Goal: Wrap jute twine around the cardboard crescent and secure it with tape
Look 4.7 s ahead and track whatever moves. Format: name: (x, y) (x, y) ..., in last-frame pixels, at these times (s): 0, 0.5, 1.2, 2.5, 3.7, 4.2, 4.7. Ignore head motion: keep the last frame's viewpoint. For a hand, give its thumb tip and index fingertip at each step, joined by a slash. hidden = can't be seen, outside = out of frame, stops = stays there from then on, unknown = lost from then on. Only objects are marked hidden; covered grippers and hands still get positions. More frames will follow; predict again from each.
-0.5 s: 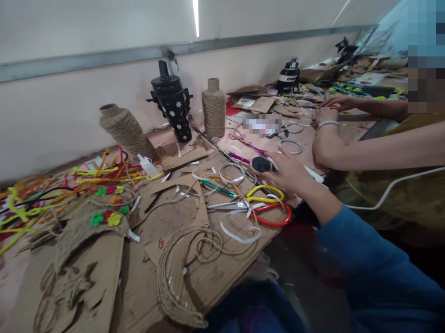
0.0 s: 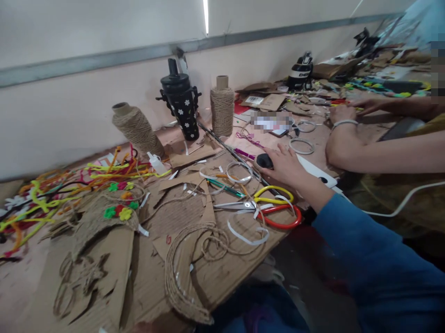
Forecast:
thin white tape roll: (238, 173) (238, 173) outside outside hidden hidden (212, 182)
right hand: (262, 168)/(265, 149) (247, 181)/(245, 182) outside outside unknown

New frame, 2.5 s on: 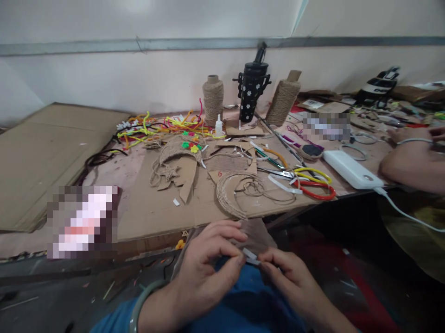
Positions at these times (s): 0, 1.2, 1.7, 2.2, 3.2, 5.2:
twine-wrapped cardboard crescent: (226, 192) (226, 192) (226, 192) (226, 192) (226, 192) (230, 178)
thin white tape roll: (252, 259) hidden hidden (271, 141) (240, 157) (298, 225)
left hand: (239, 255)/(245, 265) (114, 242)/(119, 225) (167, 257)/(178, 253) (219, 223)/(218, 204) (219, 234)/(224, 230) (218, 195)/(218, 197)

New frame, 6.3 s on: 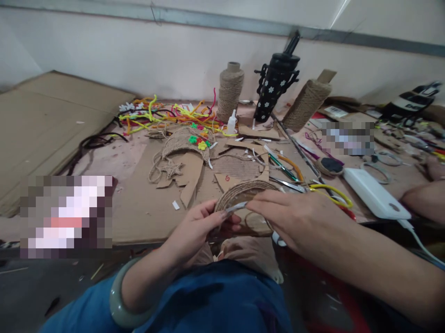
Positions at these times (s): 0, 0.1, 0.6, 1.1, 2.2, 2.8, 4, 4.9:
twine-wrapped cardboard crescent: (240, 192) (241, 191) (237, 197) (235, 202) (238, 201) (237, 204) (241, 215) (249, 205)
thin white tape roll: (284, 238) (281, 236) hidden hidden hidden hidden hidden (286, 249)
left hand: (235, 210)/(235, 212) (235, 209)/(235, 211) (239, 215)/(236, 214) (241, 226)/(237, 214) (240, 226)/(240, 210) (252, 217)/(245, 216) (258, 226)/(251, 219) (264, 224)/(264, 213)

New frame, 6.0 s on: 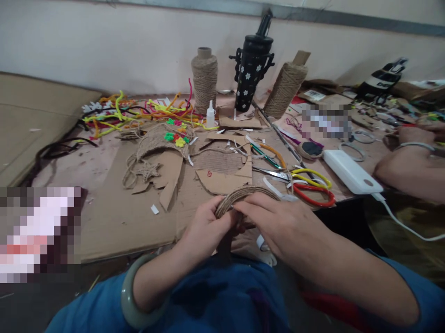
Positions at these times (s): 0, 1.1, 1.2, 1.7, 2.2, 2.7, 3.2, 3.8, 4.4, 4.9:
twine-wrapped cardboard crescent: (236, 198) (237, 198) (233, 200) (229, 198) (227, 202) (225, 201) (225, 205) (227, 199) (229, 200) (229, 202)
thin white tape roll: (264, 244) (262, 259) (258, 261) (245, 240) (250, 240) (247, 237) (248, 233) (244, 230) (248, 235) (246, 234)
left hand: (243, 212)/(238, 212) (233, 213)/(235, 214) (233, 213)/(235, 215) (230, 213)/(231, 210) (229, 214)/(229, 212) (225, 215)/(224, 211) (230, 222)/(229, 219) (229, 212)/(232, 210) stops
right hand: (259, 219)/(234, 213) (249, 215)/(246, 224) (249, 216)/(247, 226) (243, 205)/(245, 211) (250, 206)/(248, 210) (246, 202)/(251, 183) (241, 205)/(240, 186) (244, 213)/(239, 213) (246, 216)/(247, 223) (246, 214)/(246, 215)

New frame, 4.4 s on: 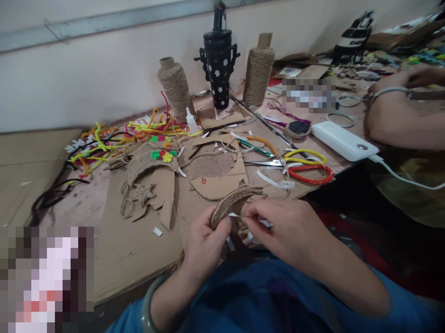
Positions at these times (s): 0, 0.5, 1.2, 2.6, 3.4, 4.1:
twine-wrapped cardboard crescent: (228, 203) (229, 206) (229, 208) (230, 229) (242, 229) (235, 226)
thin white tape roll: (253, 235) (252, 234) (251, 238) (255, 221) (267, 223) (257, 225)
left hand: (232, 216)/(235, 216) (233, 217)/(236, 213) (234, 219)/(238, 215) (241, 222)/(241, 214) (251, 218)/(247, 219) (246, 220)/(245, 217)
right hand: (247, 216)/(250, 223) (248, 213)/(248, 214) (246, 215)/(241, 221) (248, 207)/(250, 213) (260, 214)/(258, 218) (249, 209)/(245, 211)

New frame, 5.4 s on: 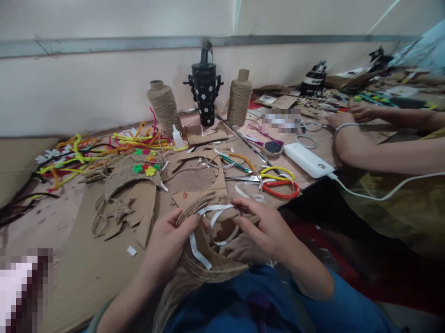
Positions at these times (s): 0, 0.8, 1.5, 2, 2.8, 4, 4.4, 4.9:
twine-wrapped cardboard crescent: (197, 248) (193, 237) (192, 238) (192, 241) (195, 248) (199, 251) (198, 247) (191, 248)
thin white tape roll: (224, 225) (215, 208) (210, 208) (207, 208) (205, 207) (209, 205) (209, 203) (236, 196)
scissors with red and yellow handles: hidden (271, 181) (306, 173) (290, 191) (256, 229) (254, 224) (255, 220) (275, 196)
left hand: (205, 215)/(204, 223) (197, 206)/(198, 213) (194, 204)/(195, 211) (193, 204)/(192, 210) (196, 207)/(196, 210) (200, 206)/(199, 210) (199, 206)/(198, 210) (190, 209)/(191, 214)
right hand: (239, 217)/(232, 203) (284, 182)/(275, 178) (316, 154)/(308, 161) unknown

